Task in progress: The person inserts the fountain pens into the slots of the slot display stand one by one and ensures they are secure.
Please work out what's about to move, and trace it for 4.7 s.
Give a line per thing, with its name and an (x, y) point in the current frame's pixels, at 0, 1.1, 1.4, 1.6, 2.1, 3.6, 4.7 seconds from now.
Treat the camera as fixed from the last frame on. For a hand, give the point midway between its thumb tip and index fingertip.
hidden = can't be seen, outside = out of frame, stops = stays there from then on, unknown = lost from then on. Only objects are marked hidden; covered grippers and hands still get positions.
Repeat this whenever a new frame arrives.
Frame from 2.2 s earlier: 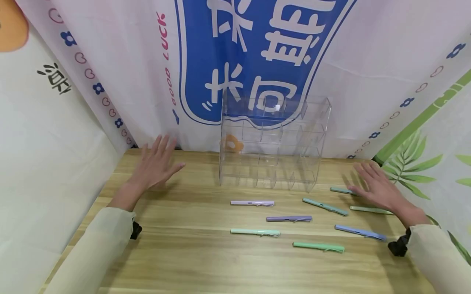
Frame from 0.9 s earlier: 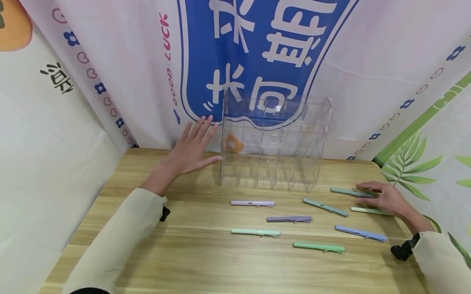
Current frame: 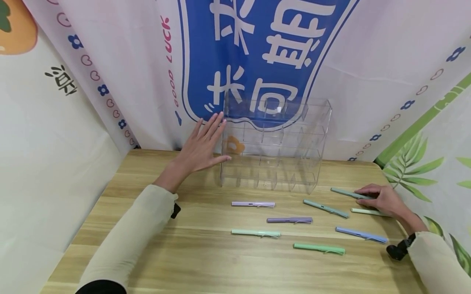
gray-teal fountain pen: (352, 194) (352, 193) (354, 190) (355, 187) (359, 179) (350, 174) (347, 164)
right hand: (349, 196) (350, 196) (352, 194) (354, 190) (359, 185) (350, 175) (343, 164)

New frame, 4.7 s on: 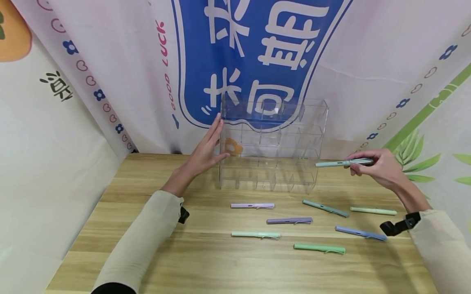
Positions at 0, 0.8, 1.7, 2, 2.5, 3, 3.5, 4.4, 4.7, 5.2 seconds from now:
gray-teal fountain pen: (344, 163) (332, 147) (313, 129) (306, 125) (296, 123) (287, 124) (283, 126) (280, 129) stops
right hand: (341, 164) (330, 148) (312, 128) (305, 124) (295, 121) (286, 121) (282, 125) (277, 128) stops

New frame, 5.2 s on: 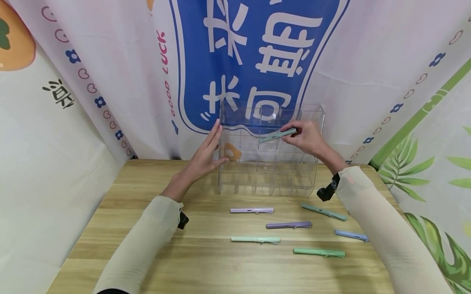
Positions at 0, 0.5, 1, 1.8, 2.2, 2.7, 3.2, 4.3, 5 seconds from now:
right hand: (275, 136) (283, 133) (298, 133) (321, 150) (332, 161) (349, 176) (362, 191) (372, 211) (370, 214)

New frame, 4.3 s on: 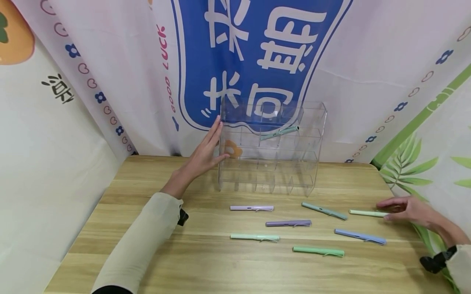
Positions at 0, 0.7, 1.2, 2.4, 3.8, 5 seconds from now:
pale yellow-green fountain pen: (372, 214) (373, 214) (374, 215) (375, 208) (365, 181) (353, 155)
right hand: (374, 211) (371, 213) (370, 214) (370, 205) (360, 180) (351, 154)

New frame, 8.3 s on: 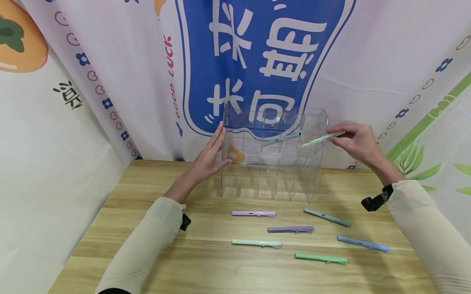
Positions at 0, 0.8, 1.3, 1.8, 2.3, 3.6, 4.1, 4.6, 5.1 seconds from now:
right hand: (322, 137) (317, 140) (317, 140) (323, 138) (337, 141) (351, 183) (351, 205) (355, 223) (360, 236)

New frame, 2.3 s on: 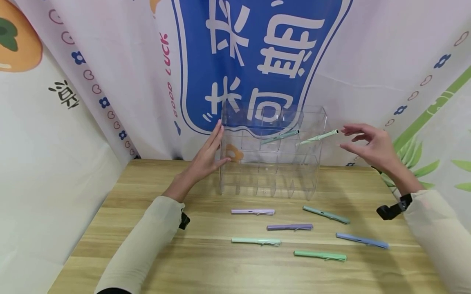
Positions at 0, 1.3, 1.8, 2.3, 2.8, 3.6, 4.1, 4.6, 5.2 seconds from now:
blue fountain pen: (362, 240) (362, 240) (362, 240) (362, 240) (362, 240) (362, 240) (362, 240) (364, 238) (366, 226)
right hand: (336, 138) (350, 181) (350, 203) (354, 220) (359, 233) (358, 241) (357, 242) (357, 240) (359, 228)

